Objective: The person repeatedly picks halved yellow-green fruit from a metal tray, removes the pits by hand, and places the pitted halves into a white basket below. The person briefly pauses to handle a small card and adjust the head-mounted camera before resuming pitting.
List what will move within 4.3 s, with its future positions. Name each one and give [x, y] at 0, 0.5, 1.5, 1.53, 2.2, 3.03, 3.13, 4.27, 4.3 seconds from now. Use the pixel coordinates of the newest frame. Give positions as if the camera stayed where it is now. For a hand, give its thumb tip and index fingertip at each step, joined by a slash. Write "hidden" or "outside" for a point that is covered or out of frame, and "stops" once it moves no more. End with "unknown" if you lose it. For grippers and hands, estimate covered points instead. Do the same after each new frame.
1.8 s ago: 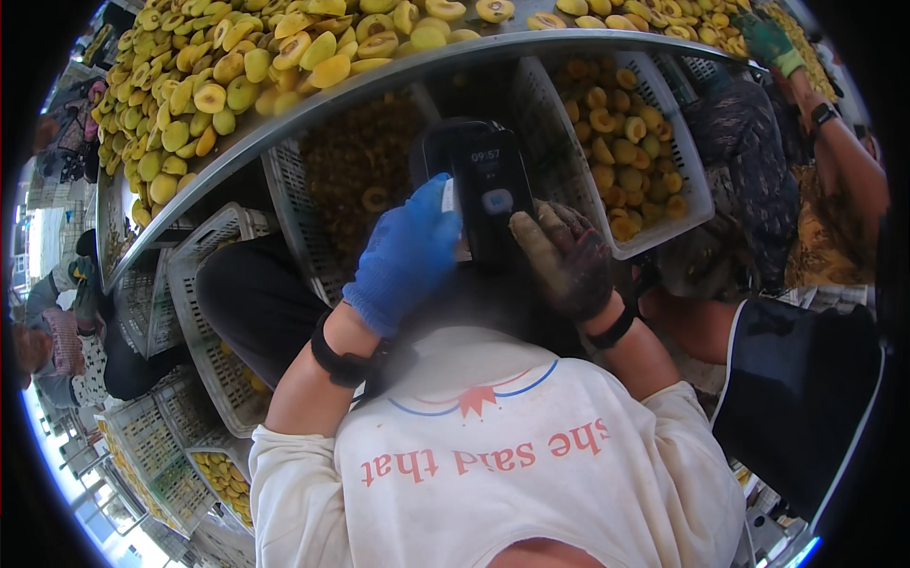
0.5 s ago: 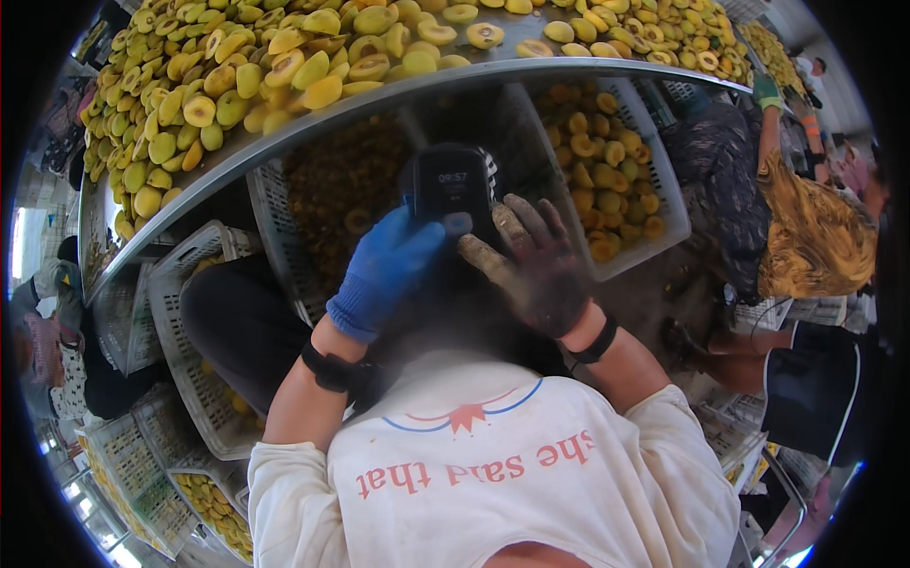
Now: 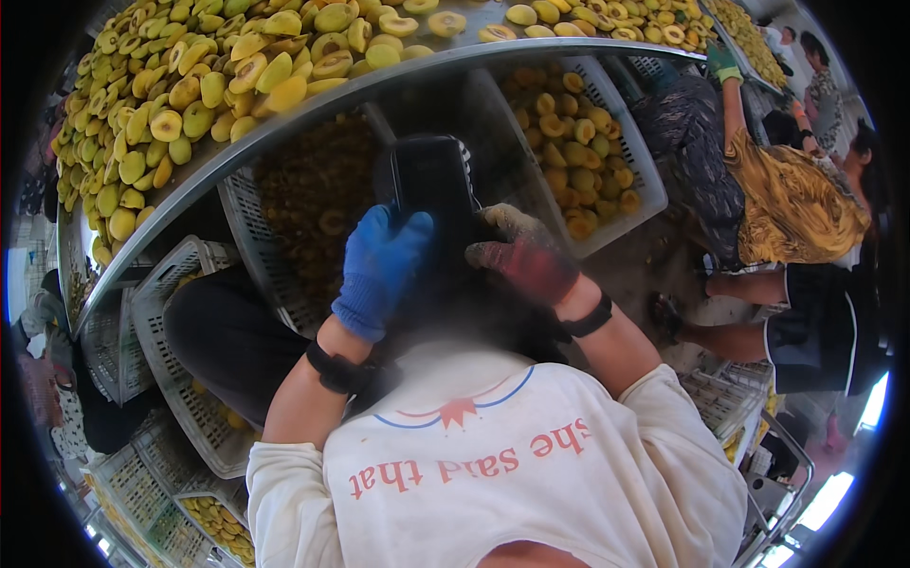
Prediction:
black smartphone: [434, 196] [434, 204] [561, 274] [579, 297] [582, 355] hidden hidden hidden hidden
left hand: [423, 215]/[414, 219] [427, 229]/[414, 235] [502, 286]/[508, 257] [507, 293]/[515, 263] [508, 376]/[510, 368] [531, 394]/[543, 394] [529, 393]/[544, 391] [504, 407]/[525, 408] [504, 406]/[526, 408]
right hand: [474, 258]/[473, 230] [465, 197]/[456, 193] [578, 324]/[549, 279] [596, 336]/[566, 289] [595, 382]/[577, 346] [552, 437]/[546, 383] [551, 421]/[552, 371] [552, 397]/[552, 374] [553, 398]/[552, 376]

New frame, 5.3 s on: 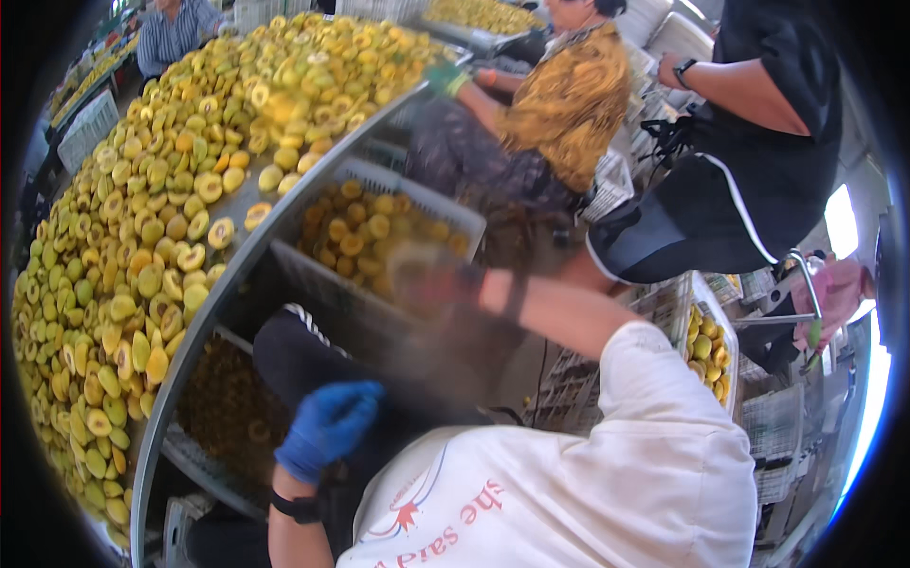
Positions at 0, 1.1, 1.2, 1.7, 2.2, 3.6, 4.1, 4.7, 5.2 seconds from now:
black wrist camera with strap: [513, 298] [333, 294] [338, 291] [331, 295] [331, 287] [316, 298] [283, 305] [256, 329] [272, 337]
left hand: [370, 408]/[372, 392] [303, 333]/[280, 314] [299, 335]/[294, 306] [296, 345]/[301, 329] [293, 361]/[294, 349] [313, 326]/[304, 332] [257, 329]/[253, 345] [243, 334]/[246, 350] [248, 342]/[252, 340]
right hand: [401, 289]/[399, 284] [203, 248]/[210, 222] [200, 258]/[208, 235] [199, 271]/[209, 257] [205, 211]/[205, 227] [208, 262]/[218, 258] [245, 298]/[248, 290] [257, 324]/[255, 321] [318, 344]/[306, 334]

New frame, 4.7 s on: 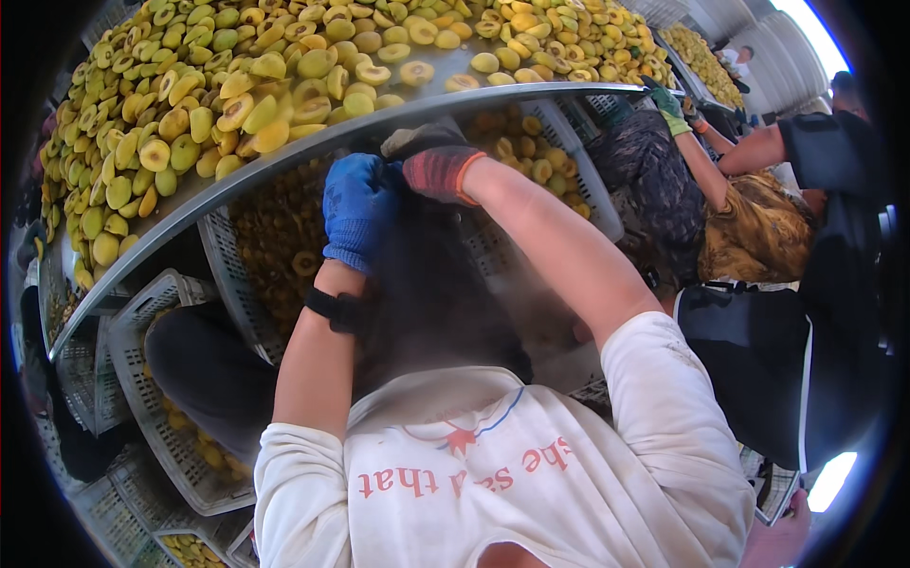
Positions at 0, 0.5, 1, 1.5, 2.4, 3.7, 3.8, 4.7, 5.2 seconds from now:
black wrist camera with strap: [398, 173] [405, 191] [428, 197] [450, 197] [460, 207] [546, 243] [543, 237] hidden hidden
left hand: [393, 168]/[383, 183] [390, 178]/[395, 179] [416, 200]/[413, 187] [431, 223]/[424, 209] [417, 205]/[415, 197] [292, 108]/[331, 110] [293, 110]/[327, 112] [473, 274]/[465, 268] [504, 361]/[505, 353]
right hand: [405, 170]/[401, 166] [456, 227]/[448, 210] [468, 218]/[459, 187] [460, 183]/[448, 176] [474, 201]/[456, 187] [535, 238]/[541, 226] [543, 233]/[549, 217] [376, 269]/[361, 269] [349, 317]/[339, 315]

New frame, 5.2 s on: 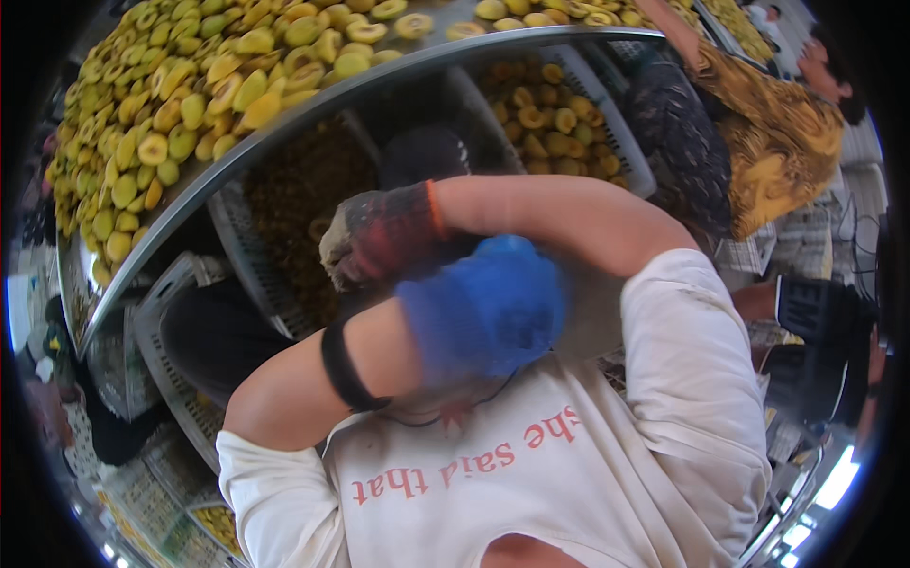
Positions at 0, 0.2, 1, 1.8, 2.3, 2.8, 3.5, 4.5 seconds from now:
black wrist camera with strap: [344, 369] [344, 369] [281, 263] [311, 275] [309, 325] [323, 316] [313, 350] [300, 298]
left hand: [514, 329]/[516, 320] [526, 257]/[531, 234] [293, 78]/[280, 101] [351, 172]/[346, 173] [320, 236]/[304, 217] [360, 288]/[353, 251] [363, 324]/[327, 300] [334, 307]/[302, 260]
right hand: [350, 285]/[341, 283] [333, 283]/[323, 281] [281, 306]/[285, 243] [349, 272]/[350, 254] [348, 304]/[347, 288] [335, 307]/[328, 292] [349, 329]/[347, 317] [357, 257]/[337, 241]

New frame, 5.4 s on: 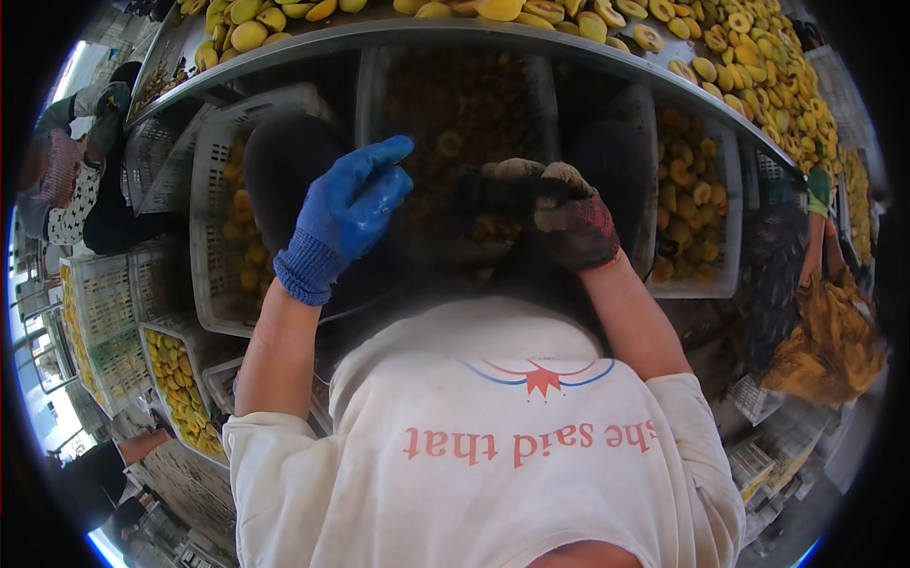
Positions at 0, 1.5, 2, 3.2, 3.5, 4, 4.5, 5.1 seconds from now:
black wrist camera with strap: [500, 195] [336, 221] [339, 221] [302, 223] [302, 231] [283, 229] stops
left hand: [401, 181]/[405, 145] [244, 257]/[259, 224] [314, 237]/[311, 200] [295, 249]/[287, 211] [284, 248]/[288, 226] [243, 274]/[256, 238] [262, 240]/[259, 203] [282, 257]/[273, 230]
right hand: [552, 225]/[543, 194] [376, 229]/[350, 202] [351, 232]/[331, 212] [299, 230]/[293, 224] [299, 245]/[279, 226] [297, 244]/[271, 204] [285, 266]/[268, 179] [291, 260]/[266, 188]

